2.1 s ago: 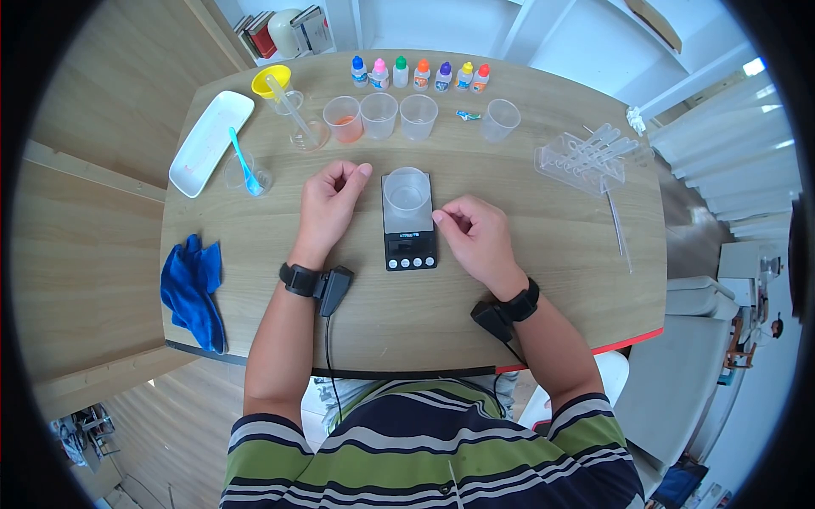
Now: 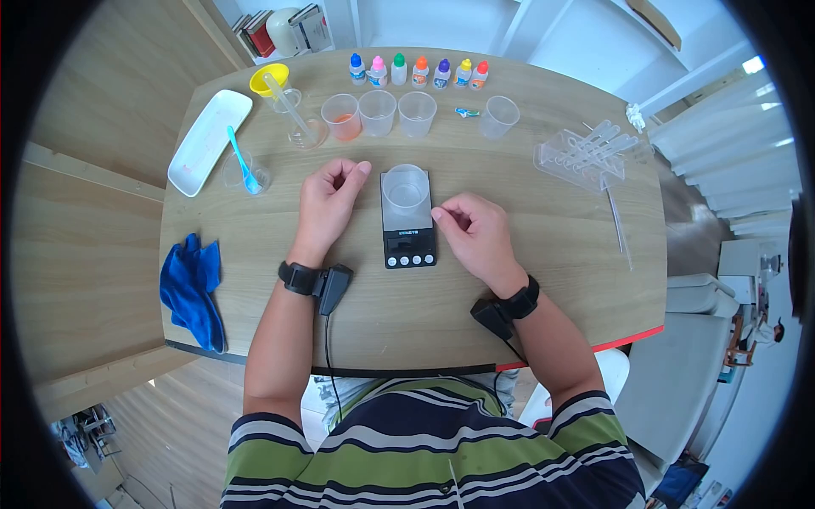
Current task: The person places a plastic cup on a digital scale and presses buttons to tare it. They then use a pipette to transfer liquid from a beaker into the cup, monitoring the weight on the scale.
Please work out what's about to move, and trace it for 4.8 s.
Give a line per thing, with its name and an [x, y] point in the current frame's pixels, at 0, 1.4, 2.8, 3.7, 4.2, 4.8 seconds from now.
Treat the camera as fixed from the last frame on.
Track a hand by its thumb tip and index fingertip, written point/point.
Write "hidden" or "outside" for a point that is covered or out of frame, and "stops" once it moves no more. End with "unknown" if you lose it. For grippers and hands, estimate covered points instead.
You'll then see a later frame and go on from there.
clear plastic cup: [405, 190] [405, 190] [405, 189] [458, 114] stops
clear plastic cup: [416, 113] [416, 113] [416, 113] [416, 114] [416, 115] [406, 162]
left hand: [366, 165]/[360, 184] [366, 166]/[360, 185] [410, 216]/[410, 166] [458, 129]/[458, 90] [414, 133]/[406, 78] [397, 183]/[398, 131]

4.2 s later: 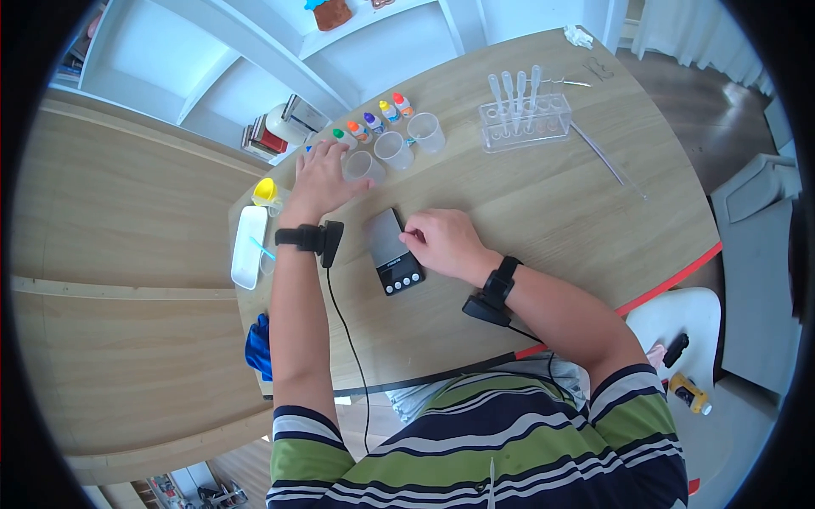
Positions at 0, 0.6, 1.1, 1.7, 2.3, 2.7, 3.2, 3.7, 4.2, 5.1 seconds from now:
clear plastic cup: [364, 169] [353, 215] [371, 230] stops
left hand: [368, 183]/[345, 146] [355, 232]/[335, 198] [372, 246]/[354, 212] [339, 221]/[344, 227] [358, 235]/[356, 229] [362, 236]/[358, 225] stops

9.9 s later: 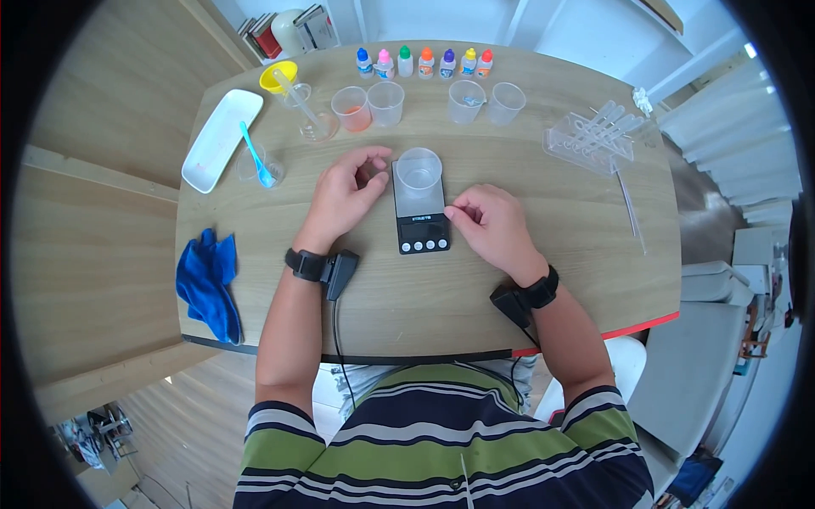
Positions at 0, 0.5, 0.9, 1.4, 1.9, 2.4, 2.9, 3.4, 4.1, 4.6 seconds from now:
clear plastic cup: [419, 173] [419, 173] [430, 156] [434, 101] [435, 101] [440, 101] [440, 101] [440, 101] [426, 101] [427, 103]
clear plastic cup: [386, 103] [386, 103] [386, 103] [386, 103] [386, 104] [386, 104] [409, 162] [419, 179] stops
left hand: [386, 181]/[388, 158] [410, 196]/[422, 131] [416, 178]/[420, 133] [420, 113]/[420, 77] [420, 116]/[414, 74] [381, 122]/[374, 83] [402, 181]/[402, 134] [413, 201]/[411, 150] [421, 116]/[433, 73] [423, 118]/[432, 72]
right hand: [450, 211]/[460, 213] [452, 209]/[460, 211] [452, 209]/[462, 211] [453, 208]/[461, 212] [453, 208]/[461, 212] [453, 208]/[461, 211] [452, 209]/[462, 211] [451, 211]/[463, 212] [451, 245]/[466, 245] [451, 246]/[463, 244]

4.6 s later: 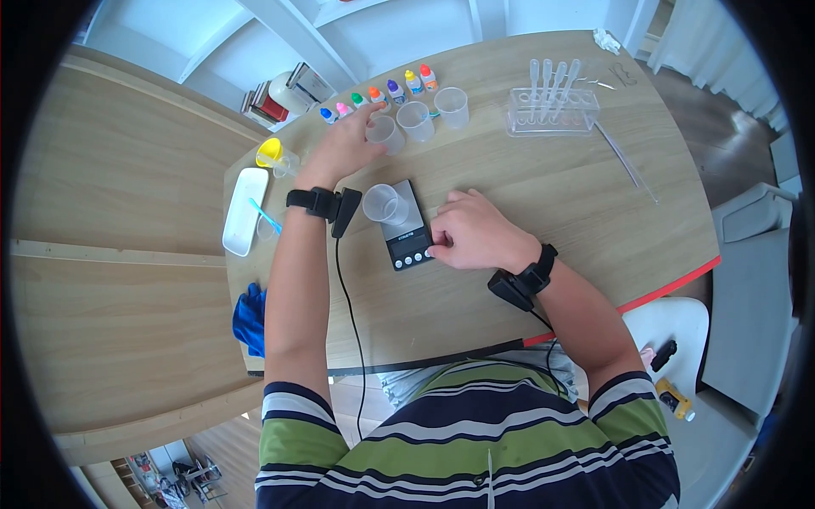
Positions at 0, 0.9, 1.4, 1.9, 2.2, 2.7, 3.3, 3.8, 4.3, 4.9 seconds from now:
left hand: [383, 150]/[379, 107] [362, 210]/[359, 215] [372, 207]/[368, 192] [372, 208]/[370, 191] [372, 209]/[369, 193] [373, 209]/[369, 193] [374, 208]/[370, 196] [372, 210]/[370, 193] [372, 206]/[370, 193] [371, 203]/[370, 194]
right hand: [438, 253]/[447, 248] [431, 254]/[447, 249] [431, 252]/[443, 246] [427, 256]/[443, 249] [421, 257]/[442, 246] [419, 256]/[440, 241] [430, 251]/[445, 240] [427, 232]/[441, 227] [425, 224]/[434, 225] [426, 225]/[433, 226]

